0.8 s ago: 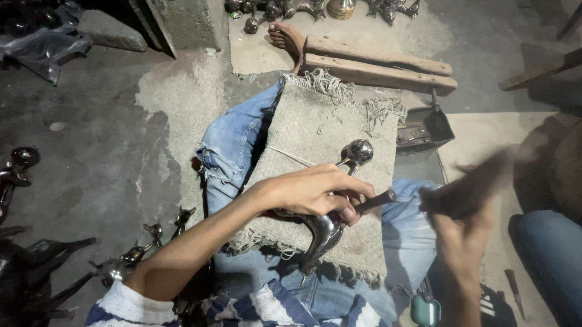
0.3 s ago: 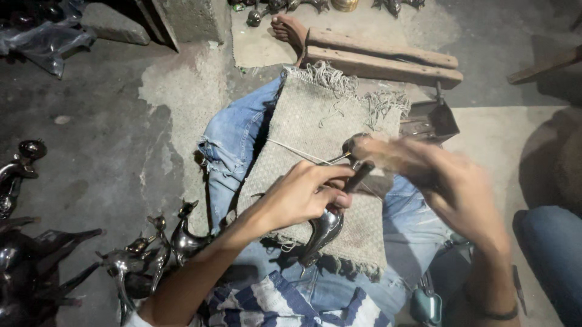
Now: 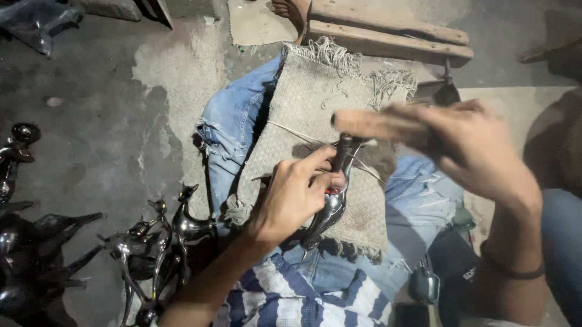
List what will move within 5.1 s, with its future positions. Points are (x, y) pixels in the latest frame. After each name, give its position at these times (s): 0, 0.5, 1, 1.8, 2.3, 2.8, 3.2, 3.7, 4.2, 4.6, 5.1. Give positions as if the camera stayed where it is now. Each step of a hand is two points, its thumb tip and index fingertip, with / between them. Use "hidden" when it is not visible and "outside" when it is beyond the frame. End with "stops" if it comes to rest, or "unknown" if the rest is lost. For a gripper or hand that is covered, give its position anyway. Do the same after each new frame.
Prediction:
dark metal chisel punch: (341, 157) (321, 159) (333, 154) (380, 202) (353, 159) (367, 162) (361, 164) (346, 163) (316, 162) (319, 166) (323, 161)
wooden mallet stick: (391, 127) (411, 50) (389, 85) (450, 214) (441, 213) (497, 159) (420, 143) (437, 104) (387, 104) (343, 121) (353, 85)
left hand: (327, 175)/(340, 158) (325, 174)/(324, 163) (324, 173)/(333, 159) (352, 203)/(382, 200) (351, 182)/(361, 171) (348, 176)/(369, 161) (341, 175)/(364, 154) (329, 179)/(344, 165) (329, 181)/(321, 175) (330, 180)/(326, 178) (333, 179)/(328, 175)
right hand: (412, 147)/(392, 104) (436, 89)/(433, 59) (400, 113)/(390, 63) (439, 223)/(459, 184) (406, 215)/(417, 211) (456, 143)/(471, 138) (442, 165)/(429, 129) (423, 143)/(415, 106) (418, 130)/(399, 86) (379, 114)/(358, 89) (400, 115)/(367, 89)

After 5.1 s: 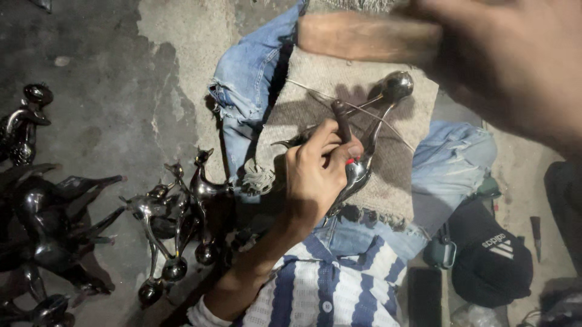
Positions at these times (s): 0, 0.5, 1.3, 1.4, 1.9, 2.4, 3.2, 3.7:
dark metal chisel punch: (344, 125) (354, 125) (398, 134) (401, 138) (417, 172) (391, 144) (349, 125) (337, 131)
wooden mallet stick: (382, 39) (393, 72) (496, 100) (491, 118) (500, 176) (471, 198) (486, 55) (372, 84)
left hand: (353, 145)/(349, 141) (356, 144)/(355, 136) (372, 150)/(394, 129) (377, 153)/(397, 132) (385, 170)/(420, 168) (382, 138)/(412, 135) (352, 143)/(353, 138) (348, 151)/(342, 151)
right hand: (434, 74)/(398, 43) (434, 72)/(417, 31) (464, 122)/(494, 63) (461, 143)/(480, 92) (478, 180)/(485, 165) (445, 193)/(470, 180) (446, 74)/(485, 16) (403, 68)/(393, 41)

